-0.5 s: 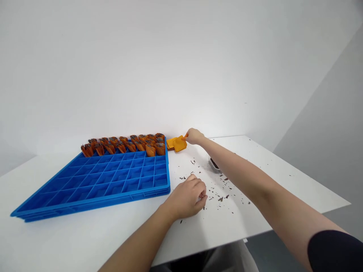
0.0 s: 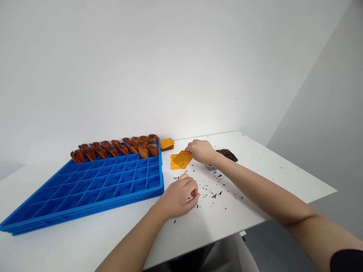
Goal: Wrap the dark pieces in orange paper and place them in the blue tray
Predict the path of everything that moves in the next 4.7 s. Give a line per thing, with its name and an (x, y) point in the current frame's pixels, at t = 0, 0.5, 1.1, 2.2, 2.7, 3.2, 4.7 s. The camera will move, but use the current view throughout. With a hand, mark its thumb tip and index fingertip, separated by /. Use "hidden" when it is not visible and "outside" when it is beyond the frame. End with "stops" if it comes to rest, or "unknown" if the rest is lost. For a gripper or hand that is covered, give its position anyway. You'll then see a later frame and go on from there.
orange paper wrapper: (183, 159) (183, 151) (179, 172) (179, 173) stops
dark flat piece: hidden hidden hidden hidden hidden (206, 151) (180, 170)
left hand: (196, 195)/(195, 197) (186, 175)/(182, 168) (185, 171)/(185, 175) (185, 172)/(184, 174) (187, 174)/(186, 175) (188, 174)/(181, 171) (186, 175)/(184, 168)
right hand: (192, 152)/(188, 154) (192, 148)/(192, 151) (187, 179)/(187, 176) (207, 152)/(212, 152) (207, 154)/(209, 152) (209, 148)/(211, 149) (188, 175)/(186, 170)

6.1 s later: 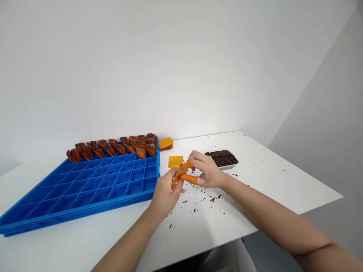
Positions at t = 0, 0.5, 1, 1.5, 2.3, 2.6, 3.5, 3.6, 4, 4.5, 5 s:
orange paper wrapper: (179, 175) (177, 173) (180, 168) (142, 147) (138, 155) (138, 156) (138, 154) stops
left hand: (183, 176)/(185, 173) (183, 172)/(184, 170) (185, 174)/(177, 165) (188, 189)/(188, 180) (186, 187)/(183, 178) (185, 187)/(183, 179) (186, 189)/(184, 181) (186, 189)/(184, 182) (186, 188)/(184, 181) (186, 189)/(187, 186) (187, 186)/(187, 185)
right hand: (184, 178)/(186, 171) (183, 171)/(185, 164) (184, 158)/(186, 159) (145, 141)/(148, 140) (135, 148)/(134, 148) (133, 150)/(133, 150) (139, 150)/(136, 149) (139, 152)/(137, 152) (139, 151)/(141, 149) (174, 155)/(178, 155) (177, 167)/(179, 159)

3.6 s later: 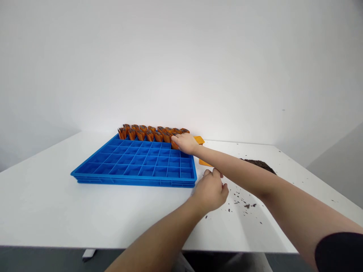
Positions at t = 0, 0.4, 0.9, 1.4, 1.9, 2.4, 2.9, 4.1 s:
orange paper wrapper: (205, 162) (205, 162) (205, 162) (205, 158) (207, 156) (212, 168) (216, 162) (214, 165)
left hand: (226, 185)/(222, 179) (225, 185)/(222, 178) (225, 186)/(225, 183) (225, 183)/(225, 182) (225, 176)/(224, 175) (223, 168)/(218, 164) (224, 162)/(218, 164) (224, 167)/(227, 166)
right hand: (178, 141)/(176, 141) (178, 140)/(179, 140) (212, 151)/(213, 153) (211, 163)/(212, 156) (215, 156)/(215, 157) (222, 162)/(224, 163) (228, 167)/(227, 163) (225, 167)/(224, 165)

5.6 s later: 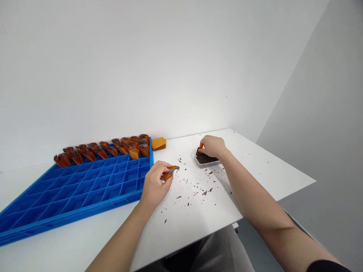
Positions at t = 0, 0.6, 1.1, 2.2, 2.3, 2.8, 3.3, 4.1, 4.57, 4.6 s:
orange paper wrapper: (170, 172) (172, 170) (167, 170) (165, 166) (165, 165) (165, 160) (169, 159) (169, 161) (174, 161) (172, 158)
dark flat piece: (199, 153) (183, 148) (171, 164) (165, 156) (165, 155) (168, 151) hidden hidden hidden hidden
left hand: (171, 172)/(170, 176) (172, 173)/(170, 166) (172, 168)/(170, 162) (172, 167)/(166, 161) (172, 166)/(167, 161) (167, 164)/(170, 161) (165, 163)/(169, 160) (170, 165)/(170, 162) (175, 170)/(171, 164) (176, 171)/(169, 162)
right hand: (200, 149)/(202, 149) (188, 144)/(188, 142) (177, 158)/(179, 159) (173, 163)/(173, 159) (172, 163)/(173, 159) (173, 159)/(174, 156) (173, 154)/(176, 152) (169, 163)/(170, 152) (171, 157)/(176, 157) (170, 155)/(175, 155)

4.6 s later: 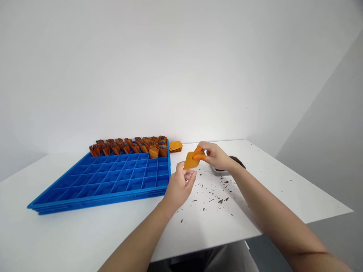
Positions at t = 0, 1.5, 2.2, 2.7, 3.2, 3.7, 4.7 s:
orange paper wrapper: (192, 160) (142, 153) stops
orange paper wrapper: hidden hidden (175, 146) (190, 155) (193, 175) (198, 175) (193, 175)
left hand: (196, 172)/(189, 163) (195, 181)/(182, 164) (195, 181)/(189, 167) (190, 175)/(185, 165) (198, 174)/(201, 175) (197, 176)/(199, 179) (203, 178)/(198, 174)
right hand: (194, 156)/(196, 157) (142, 144)/(143, 142) (180, 146)/(178, 146) (194, 151)/(196, 153) (203, 178)/(203, 177) (220, 153)/(221, 155) (217, 154)/(218, 156)

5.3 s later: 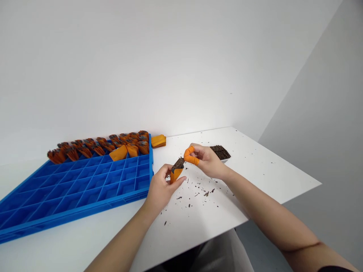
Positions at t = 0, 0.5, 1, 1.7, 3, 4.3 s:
orange paper wrapper: (176, 174) (174, 176) (174, 177) (173, 176) (175, 174) (115, 154)
dark flat piece: (178, 164) (178, 168) (177, 171) (176, 172) hidden hidden
left hand: (185, 176)/(178, 171) (184, 175)/(177, 170) (183, 176)/(176, 172) (176, 179)/(175, 176) (181, 175)/(176, 178) (181, 184)/(174, 174)
right hand: (184, 159)/(187, 160) (185, 161)/(187, 162) (183, 166)/(185, 166) (178, 177)/(180, 170) (177, 175)/(183, 170) (119, 148)/(118, 150)

